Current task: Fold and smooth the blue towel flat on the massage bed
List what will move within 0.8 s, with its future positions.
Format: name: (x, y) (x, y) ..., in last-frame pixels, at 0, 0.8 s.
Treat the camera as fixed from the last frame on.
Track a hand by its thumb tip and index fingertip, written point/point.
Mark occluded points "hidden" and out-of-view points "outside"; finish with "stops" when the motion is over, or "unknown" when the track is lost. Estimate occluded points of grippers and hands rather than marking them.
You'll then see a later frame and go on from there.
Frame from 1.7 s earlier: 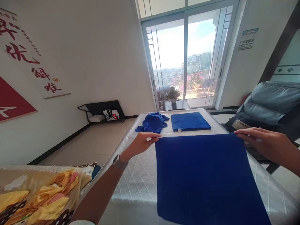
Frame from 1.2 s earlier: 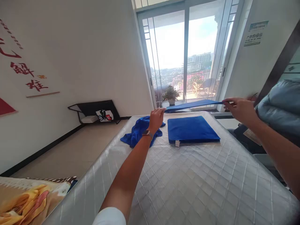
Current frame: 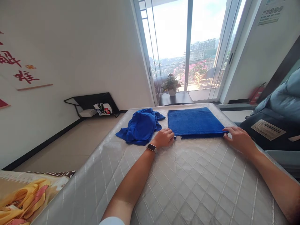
left hand: (174, 137)/(173, 138) (147, 129)/(146, 131)
right hand: (224, 133)/(221, 129) (211, 137)/(207, 129)

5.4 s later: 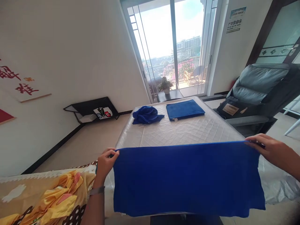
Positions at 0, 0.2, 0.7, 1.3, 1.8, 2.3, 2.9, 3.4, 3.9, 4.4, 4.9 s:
blue towel: (187, 178) (187, 159) (181, 146) (182, 147) (182, 147) (182, 147) (181, 147) (181, 145) stops
left hand: (119, 150)/(117, 156) (131, 143)/(129, 147) (137, 135)/(139, 135) (174, 134)/(174, 130) (145, 136)/(142, 133) (138, 137)/(137, 135) (135, 135)/(135, 136) (144, 131)/(145, 130) (156, 133)/(155, 129) (155, 134)/(152, 130) (153, 149)/(150, 142)
right hand: (240, 138)/(239, 137) (221, 126)/(220, 128) (212, 121)/(211, 123) (173, 136)/(172, 131) (201, 130)/(201, 125) (210, 128)/(211, 124) (213, 122)/(213, 123) (199, 121)/(197, 121) (189, 130)/(189, 125) (195, 128)/(195, 122) (194, 142)/(194, 135)

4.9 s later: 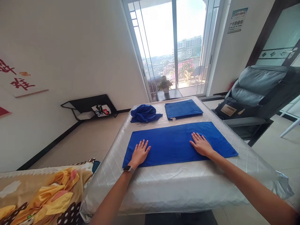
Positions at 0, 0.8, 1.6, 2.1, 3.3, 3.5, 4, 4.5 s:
left hand: (150, 148)/(148, 141) (172, 152)/(170, 143) (166, 140)/(164, 134) (142, 139)/(137, 136) (141, 134)/(137, 131) stops
right hand: (191, 142)/(192, 135) (181, 150)/(180, 141) (174, 138)/(174, 132) (205, 130)/(208, 126) (206, 127)/(207, 122) (206, 126)/(207, 122) (166, 132)/(167, 127) (203, 126)/(207, 122)

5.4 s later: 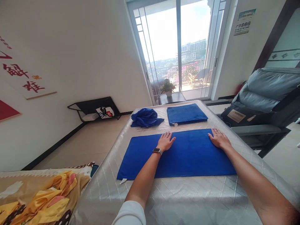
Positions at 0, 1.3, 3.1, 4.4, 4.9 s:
left hand: (175, 138)/(172, 133) (176, 138)/(173, 133) (128, 169)/(127, 160) (138, 160)/(133, 153) (172, 145)/(167, 138)
right hand: (209, 133)/(212, 128) (172, 140)/(172, 133) (225, 151)/(226, 143) (217, 158)/(216, 150) (174, 147)/(176, 139)

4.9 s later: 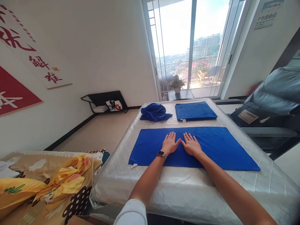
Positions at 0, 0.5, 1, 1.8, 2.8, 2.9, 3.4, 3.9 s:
left hand: (180, 140)/(175, 134) (144, 143)/(140, 137) (173, 133)/(171, 128) (150, 132)/(146, 129) (161, 130)/(161, 129) (182, 136)/(183, 135) (261, 172)/(253, 168) (243, 162)/(237, 162)
right hand: (181, 142)/(183, 135) (220, 139)/(223, 134) (191, 134)/(191, 129) (218, 131)/(221, 127) (223, 128)/(219, 128) (223, 128)/(220, 128) (223, 128)/(223, 128) (223, 126)/(224, 128)

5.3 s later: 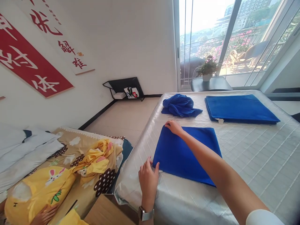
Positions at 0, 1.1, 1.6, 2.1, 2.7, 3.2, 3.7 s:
blue towel: (187, 153) (269, 173) (256, 169) (216, 160) (216, 160) (228, 180) (256, 194)

